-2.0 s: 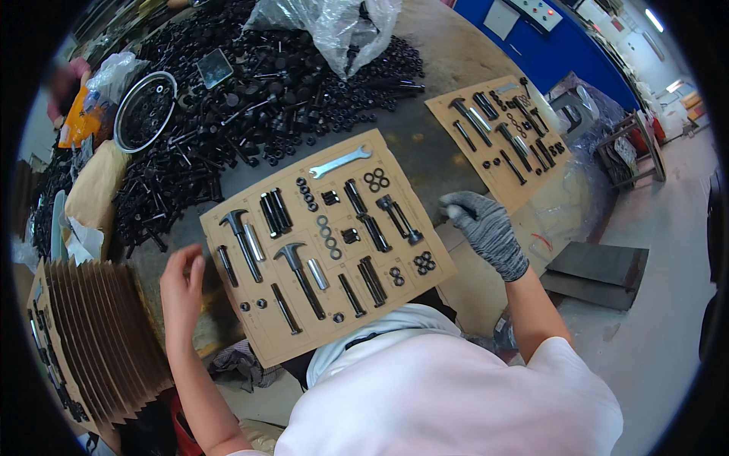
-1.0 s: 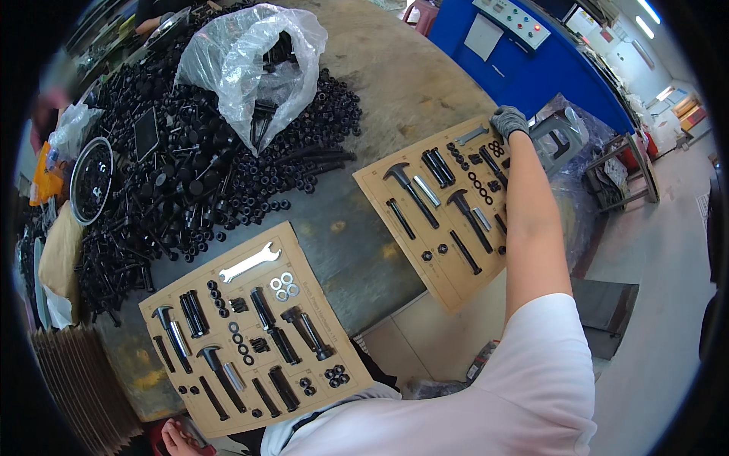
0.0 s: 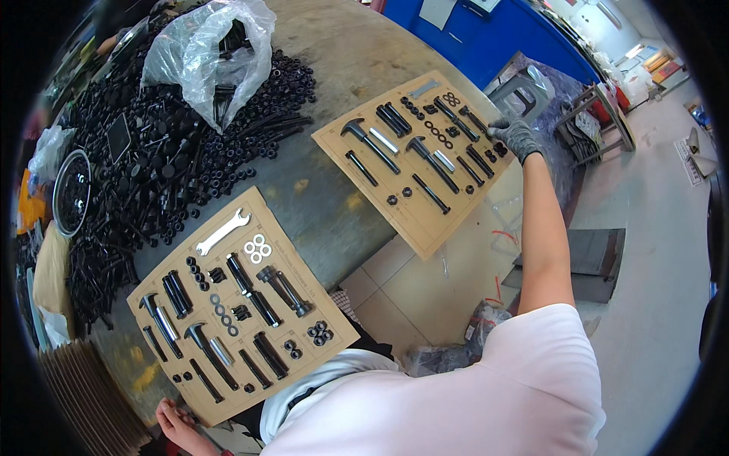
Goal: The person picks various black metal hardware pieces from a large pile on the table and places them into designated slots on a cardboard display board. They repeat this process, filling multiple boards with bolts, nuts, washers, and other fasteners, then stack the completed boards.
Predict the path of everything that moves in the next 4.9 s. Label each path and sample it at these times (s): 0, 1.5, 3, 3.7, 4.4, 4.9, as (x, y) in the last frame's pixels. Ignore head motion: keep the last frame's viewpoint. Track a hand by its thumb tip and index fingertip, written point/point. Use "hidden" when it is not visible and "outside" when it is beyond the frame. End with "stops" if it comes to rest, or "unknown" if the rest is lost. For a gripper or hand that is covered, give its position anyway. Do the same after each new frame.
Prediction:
cardboard hardware board: (233, 310) (243, 297) (428, 156) (418, 153) (415, 151) (411, 150)
left hand: (160, 404)/(165, 400) (227, 386)/(238, 374) (395, 78)/(404, 80) (388, 83)/(397, 86) (353, 97)/(352, 105) (361, 99)/(363, 106)
right hand: (488, 130)/(490, 125) (255, 187)/(251, 184) (493, 204)/(491, 198) (470, 210)/(469, 208) (463, 207)/(451, 208) (467, 202)/(454, 200)

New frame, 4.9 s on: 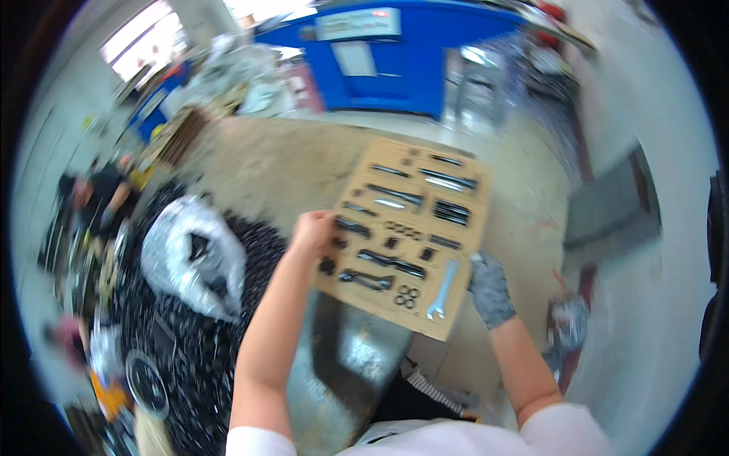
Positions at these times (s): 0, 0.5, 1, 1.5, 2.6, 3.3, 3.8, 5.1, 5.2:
cardboard hardware board: (404, 234) (389, 255) stops
cardboard hardware board: hidden hidden hidden hidden outside (312, 423) stops
left hand: (339, 214)/(345, 218) (229, 312)/(216, 294) unknown
right hand: (474, 253)/(463, 257) (459, 229)/(429, 236) outside outside (174, 414)/(172, 406) (264, 366)/(259, 365) (259, 362)/(250, 361) (211, 394)/(206, 385) (213, 394)/(207, 382)

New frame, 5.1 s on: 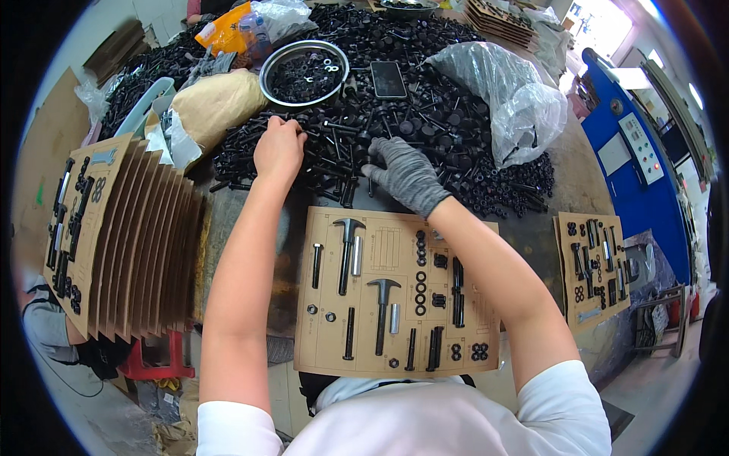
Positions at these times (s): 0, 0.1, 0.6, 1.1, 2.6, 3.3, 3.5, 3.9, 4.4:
black round-head bolt: hidden hidden (309, 154) (487, 298) (480, 307) stops
black round-head bolt: hidden hidden hidden (503, 303) (485, 307) stops
left hand: (305, 139)/(297, 131) (304, 141)/(296, 134) (320, 161)/(316, 149) (483, 288)/(503, 267) (470, 251)/(469, 245) (378, 185)/(384, 171) (389, 187)/(398, 170) (381, 187)/(397, 173) (389, 166)/(384, 162)
right hand: (372, 164)/(379, 154) (370, 166)/(379, 153) (519, 224)/(518, 213) (497, 325)/(505, 312) (496, 260)/(497, 251) (493, 192)/(491, 174) (415, 192)/(413, 179) (423, 191)/(420, 180) (445, 148)/(442, 143)

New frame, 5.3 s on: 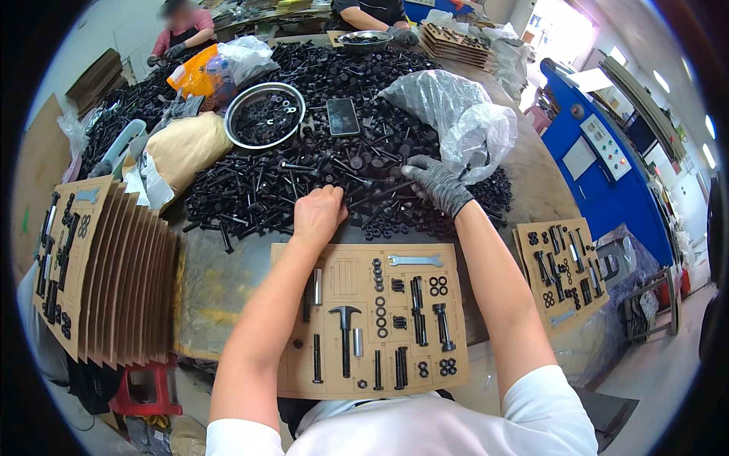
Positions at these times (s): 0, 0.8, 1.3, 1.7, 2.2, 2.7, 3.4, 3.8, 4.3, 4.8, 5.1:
cardboard hardware board: (367, 319) (367, 319) (367, 319) (367, 319) (367, 319) (367, 319) (367, 319) (367, 319) (367, 319) (370, 317) (405, 319)
bunch of black bolts: (337, 198) (309, 253) (339, 267) (337, 268) (344, 268) stops
black hex bolt: hidden hidden hidden hidden (355, 251) (362, 250) (354, 269) stops
left hand: (339, 203)/(333, 200) (325, 254)/(316, 248) (343, 290)/(338, 284) (333, 276)/(329, 259) (349, 292)/(353, 285) (346, 290)/(344, 240) (344, 294)/(349, 230) (309, 300)/(311, 260) (272, 256)/(278, 244) (277, 235)/(283, 239) (302, 228)/(308, 234)
right hand: (404, 168)/(404, 169) (501, 184)/(508, 182) (340, 190)/(340, 174) (339, 212)/(330, 203) (352, 231)/(357, 229) (352, 234)/(354, 228) (354, 251)/(357, 246) (393, 261)/(388, 253) (458, 389)/(451, 380) (434, 381)/(436, 356) (476, 377)/(472, 351)

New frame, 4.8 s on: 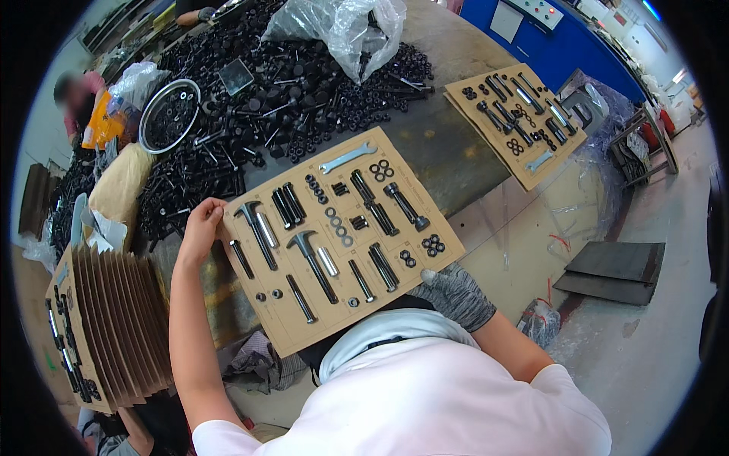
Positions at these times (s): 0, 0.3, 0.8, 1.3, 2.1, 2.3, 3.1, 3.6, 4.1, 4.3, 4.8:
cardboard hardware board: (336, 237) (365, 223) (488, 132) (529, 121) (523, 126) (517, 106) stops
cardboard hardware board: (72, 336) (72, 336) (72, 336) (72, 336) (72, 336) (72, 336) (85, 328) (87, 331) (83, 304) (132, 282) (311, 254)
left hand: (221, 207)/(228, 208) (234, 188)/(242, 190) (378, 80)/(383, 85) (450, 77)/(451, 81) (423, 79)/(418, 71) (254, 113)/(238, 90) (96, 410)/(100, 406) (91, 415)/(90, 407) (83, 422)/(86, 408) (119, 415)/(127, 399) (312, 346)/(330, 334)
right hand: (425, 272)/(417, 246) (466, 250)/(452, 227) (575, 159)/(565, 149) (592, 145)/(588, 141) (588, 145)/(588, 151) (559, 92)/(558, 101) (72, 243)/(73, 234) (68, 236)/(69, 231) (73, 162)/(73, 162) (130, 120)/(130, 123) (310, 157)/(301, 159)

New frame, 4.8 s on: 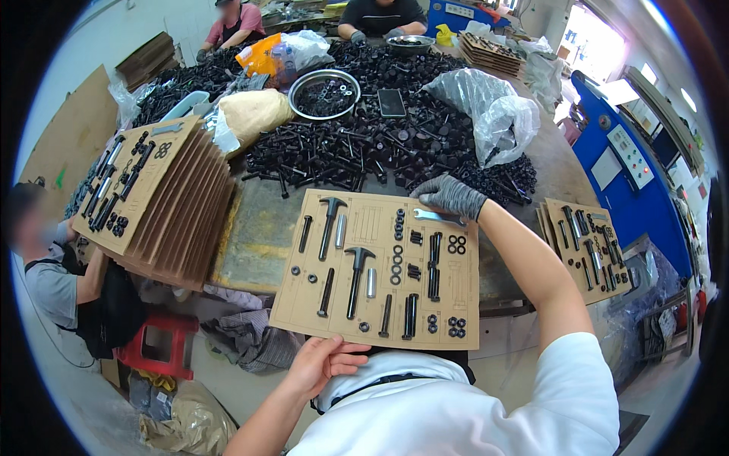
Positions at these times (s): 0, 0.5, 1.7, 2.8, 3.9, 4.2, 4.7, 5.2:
bunch of black bolts: hidden hidden (346, 147) (357, 231) stops
black hex bolt: hidden hidden hidden (369, 213) (365, 223) (365, 223) (367, 227) (367, 231)
black hex bolt: hidden hidden hidden hidden (350, 216) (355, 223) (361, 230) (362, 231)
left hand: (337, 335)/(354, 337) (309, 328)/(310, 343) (349, 162)/(351, 155) (350, 221)/(348, 210) (351, 248)/(350, 243) (350, 249)/(351, 215) (356, 250)/(358, 190) (359, 179)/(362, 169)
right hand: (421, 200)/(412, 197) (395, 186)/(397, 179) (368, 176)/(376, 177) (361, 206)/(376, 212) (350, 202)/(354, 197) (363, 214)/(361, 205) (373, 223)/(366, 200) (401, 176)/(404, 169)

